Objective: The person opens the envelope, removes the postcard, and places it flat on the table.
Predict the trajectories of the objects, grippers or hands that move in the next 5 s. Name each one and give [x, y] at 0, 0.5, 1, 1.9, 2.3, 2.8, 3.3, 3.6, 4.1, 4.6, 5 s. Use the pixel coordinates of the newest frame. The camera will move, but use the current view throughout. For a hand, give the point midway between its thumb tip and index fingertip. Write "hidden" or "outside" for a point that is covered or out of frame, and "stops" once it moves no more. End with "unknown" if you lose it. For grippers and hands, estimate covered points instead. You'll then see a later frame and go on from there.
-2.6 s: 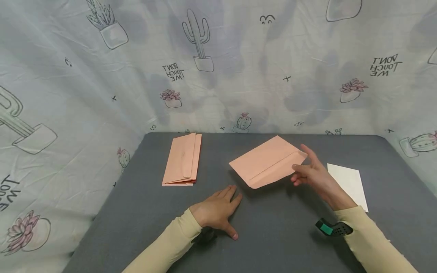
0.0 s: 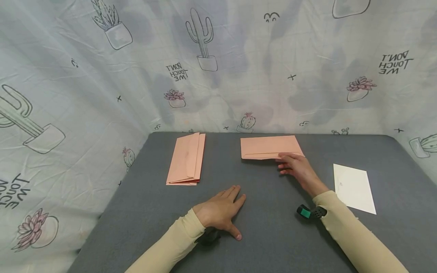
pink envelope: [184, 158] [184, 158] [184, 158] [184, 158] [184, 158] [184, 158] [184, 158] [185, 157] [181, 158] [183, 156] [183, 145]
right hand: [279, 155] [279, 155] [281, 153] [293, 149] [288, 175] [290, 184] [291, 186] stops

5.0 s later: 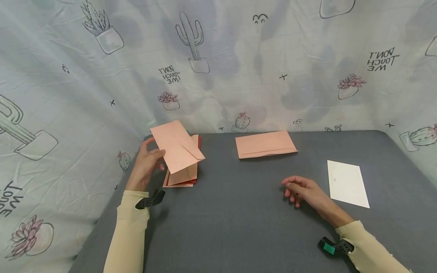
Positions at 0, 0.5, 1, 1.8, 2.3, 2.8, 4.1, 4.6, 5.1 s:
pink envelope: [177, 146] [204, 145] [233, 162] [246, 175] [250, 182] [255, 191] [257, 210] [260, 212] [260, 213]
left hand: [155, 144] [188, 147] [217, 165] [227, 178] [230, 184] [235, 191] [241, 206] [242, 211] [241, 211]

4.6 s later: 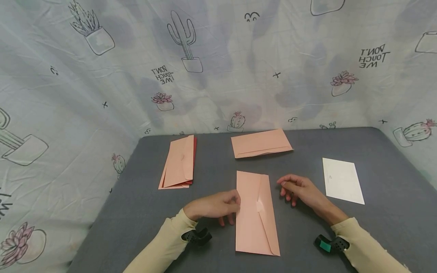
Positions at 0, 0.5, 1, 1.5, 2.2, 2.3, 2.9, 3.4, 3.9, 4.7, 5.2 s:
left hand: [238, 211] [237, 211] [238, 206] [250, 223] stops
right hand: [278, 185] [278, 185] [278, 185] [278, 185] [278, 184] [277, 183] [265, 198] [252, 218] [253, 221] [256, 220] [264, 213]

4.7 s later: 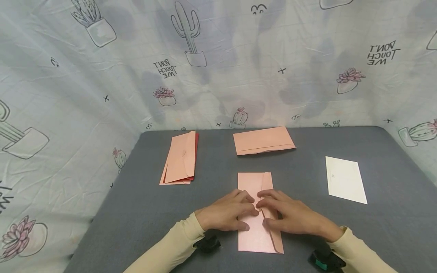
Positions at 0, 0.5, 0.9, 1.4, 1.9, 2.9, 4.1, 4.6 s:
right hand: [258, 217] [267, 211] [280, 202] [272, 206] [273, 210] stops

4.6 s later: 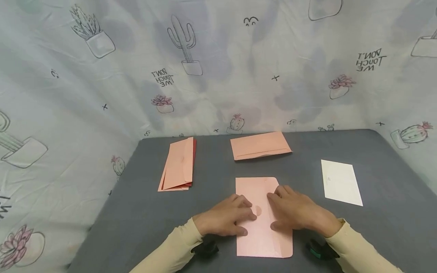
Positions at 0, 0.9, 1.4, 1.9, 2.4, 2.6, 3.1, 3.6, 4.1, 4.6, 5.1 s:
left hand: [249, 229] [249, 229] [246, 221] [243, 220] unknown
right hand: [270, 215] [268, 214] [268, 213] [267, 212] [267, 211] [267, 216] [264, 210] [260, 203] stops

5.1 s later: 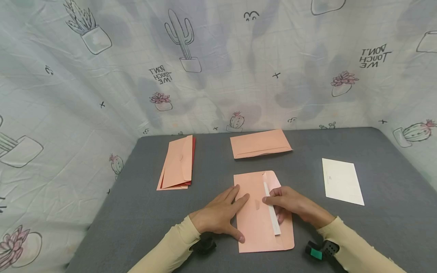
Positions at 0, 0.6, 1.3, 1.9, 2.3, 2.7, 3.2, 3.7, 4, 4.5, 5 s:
white postcard: [272, 209] [273, 212] [275, 212] [276, 212] [277, 210] [277, 208] [278, 205] [279, 203] [280, 203] stops
right hand: [262, 205] [264, 195] [266, 191] [270, 190] [272, 189] [273, 187] [276, 184] [278, 182] [278, 182] [280, 181] [282, 179]

